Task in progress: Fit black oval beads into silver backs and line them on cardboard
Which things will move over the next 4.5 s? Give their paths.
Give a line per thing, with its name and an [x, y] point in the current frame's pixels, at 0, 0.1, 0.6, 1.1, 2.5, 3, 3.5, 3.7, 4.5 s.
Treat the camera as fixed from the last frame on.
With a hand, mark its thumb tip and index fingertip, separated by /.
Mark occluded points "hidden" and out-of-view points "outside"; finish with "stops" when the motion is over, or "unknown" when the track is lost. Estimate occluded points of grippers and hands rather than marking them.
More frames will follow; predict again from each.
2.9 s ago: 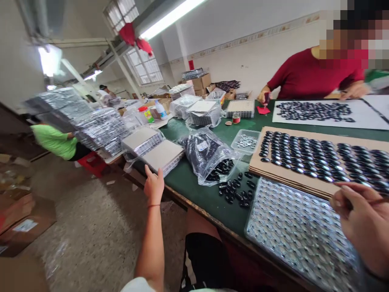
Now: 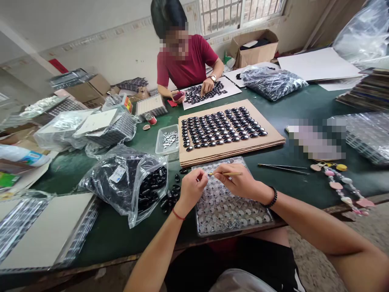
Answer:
thin wooden brush: [230, 174] [229, 173] [236, 163] [235, 163] [238, 162] [238, 163] [238, 163] [238, 164] [235, 175]
black oval bead: hidden hidden hidden hidden hidden hidden hidden [185, 168] [206, 179]
black oval bead: hidden hidden hidden hidden hidden hidden hidden [183, 180] [213, 191]
left hand: [206, 174]/[205, 181] [205, 173]/[204, 181] [211, 177]/[211, 170] [210, 177]/[209, 170] [190, 180]/[190, 172] [191, 181]/[192, 179] [186, 166]/[187, 164] [183, 163]/[186, 164] [215, 182]/[213, 179]
right hand: [215, 176]/[215, 178] [216, 175]/[216, 177] [222, 165]/[220, 170] [224, 166]/[221, 171] [229, 162]/[224, 167] [228, 163]/[225, 168] [228, 164]/[224, 168] [227, 165]/[224, 169] [220, 177]/[220, 180]

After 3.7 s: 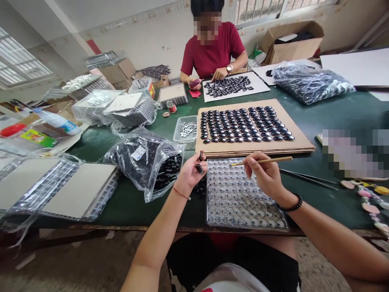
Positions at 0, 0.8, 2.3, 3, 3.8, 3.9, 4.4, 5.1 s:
thin wooden brush: [263, 161] [256, 172] [248, 173] [246, 156] [248, 160] [246, 162] [242, 175] [253, 150]
black oval bead: [202, 157] [221, 171] [222, 170] [223, 168] [227, 163] [228, 165] [227, 166] [233, 157]
black oval bead: [199, 168] [227, 184] stops
left hand: [201, 151]/[204, 152] [231, 175]/[228, 172] [231, 173]/[232, 169] [232, 172]/[231, 164] [225, 162]/[226, 172] [225, 162]/[229, 173] [232, 169]/[226, 177] [231, 176]/[227, 174]
right hand: [250, 160]/[245, 164] [240, 171]/[239, 174] [235, 173]/[234, 175] [234, 164]/[235, 165] [234, 164]/[233, 162] [233, 166]/[232, 165] [234, 170]/[231, 167] [238, 158]/[237, 157]

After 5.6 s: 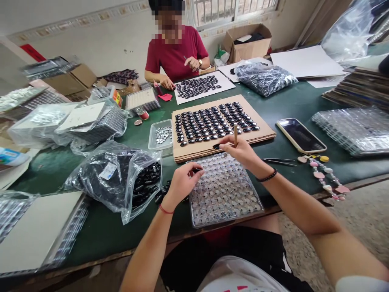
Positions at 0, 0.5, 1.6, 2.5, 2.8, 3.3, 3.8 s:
thin wooden brush: [235, 136] [267, 171] [271, 165] stops
black oval bead: [216, 147] [256, 173] stops
cardboard sheet with rows of black beads: [216, 124] [216, 124] [217, 126] [242, 119] stops
stack of brown cardboard sheets: [218, 131] [218, 131] [218, 134] [242, 128] stops
small clear tub of silver backs: [161, 135] [161, 135] [161, 135] [147, 138] stops
left hand: [203, 172]/[202, 170] [178, 156]/[178, 157] [173, 158]/[171, 152] [162, 144]/[161, 145] [180, 143]/[174, 139] [176, 143]/[174, 144] [167, 147]/[163, 143]
right hand: [219, 145]/[219, 144] [262, 173]/[260, 173] [265, 125]/[264, 123] [264, 130]/[262, 127] [265, 129]/[263, 124] [261, 128]/[256, 123] [256, 131]/[251, 125]

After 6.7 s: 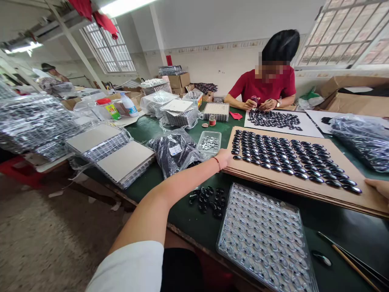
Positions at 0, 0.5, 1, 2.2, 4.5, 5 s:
cardboard sheet with rows of black beads: [289, 160] [224, 152] [159, 144] [141, 144] [159, 140] [160, 139]
stack of brown cardboard sheets: [289, 169] [224, 162] [161, 155] [145, 153] [159, 149] [160, 150]

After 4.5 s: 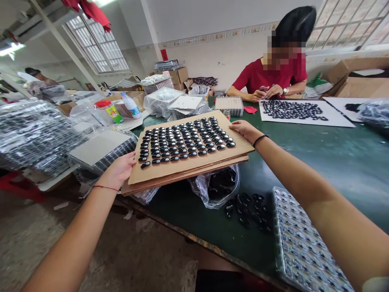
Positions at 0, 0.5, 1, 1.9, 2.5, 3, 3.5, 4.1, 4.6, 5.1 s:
cardboard sheet with rows of black beads: [185, 143] [185, 142] [184, 145] [184, 145] [182, 144] [211, 131] [319, 131] [344, 146] [320, 152] [319, 155]
right hand: [229, 128]/[229, 128] [233, 132]/[229, 130] [243, 138]/[240, 139] [233, 126]/[233, 122] [227, 129]/[224, 125] [262, 122]/[258, 116] outside outside [385, 156]/[378, 156] outside

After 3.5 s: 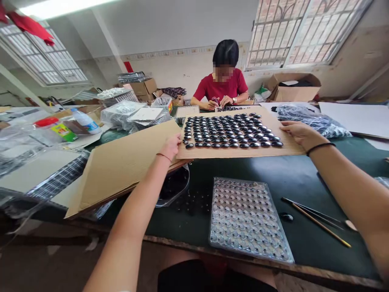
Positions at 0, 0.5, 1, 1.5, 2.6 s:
cardboard sheet with rows of black beads: [233, 133] [255, 141] [248, 147] [247, 149] [247, 157]
left hand: [183, 142]/[188, 131] [212, 143]/[215, 137] [213, 148]/[213, 145] [215, 153]/[213, 149] [111, 210]/[110, 198]
right hand: [284, 130]/[280, 127] [298, 144]/[295, 139] [284, 144]/[283, 144] [292, 154]/[288, 150] [176, 146]/[180, 146]

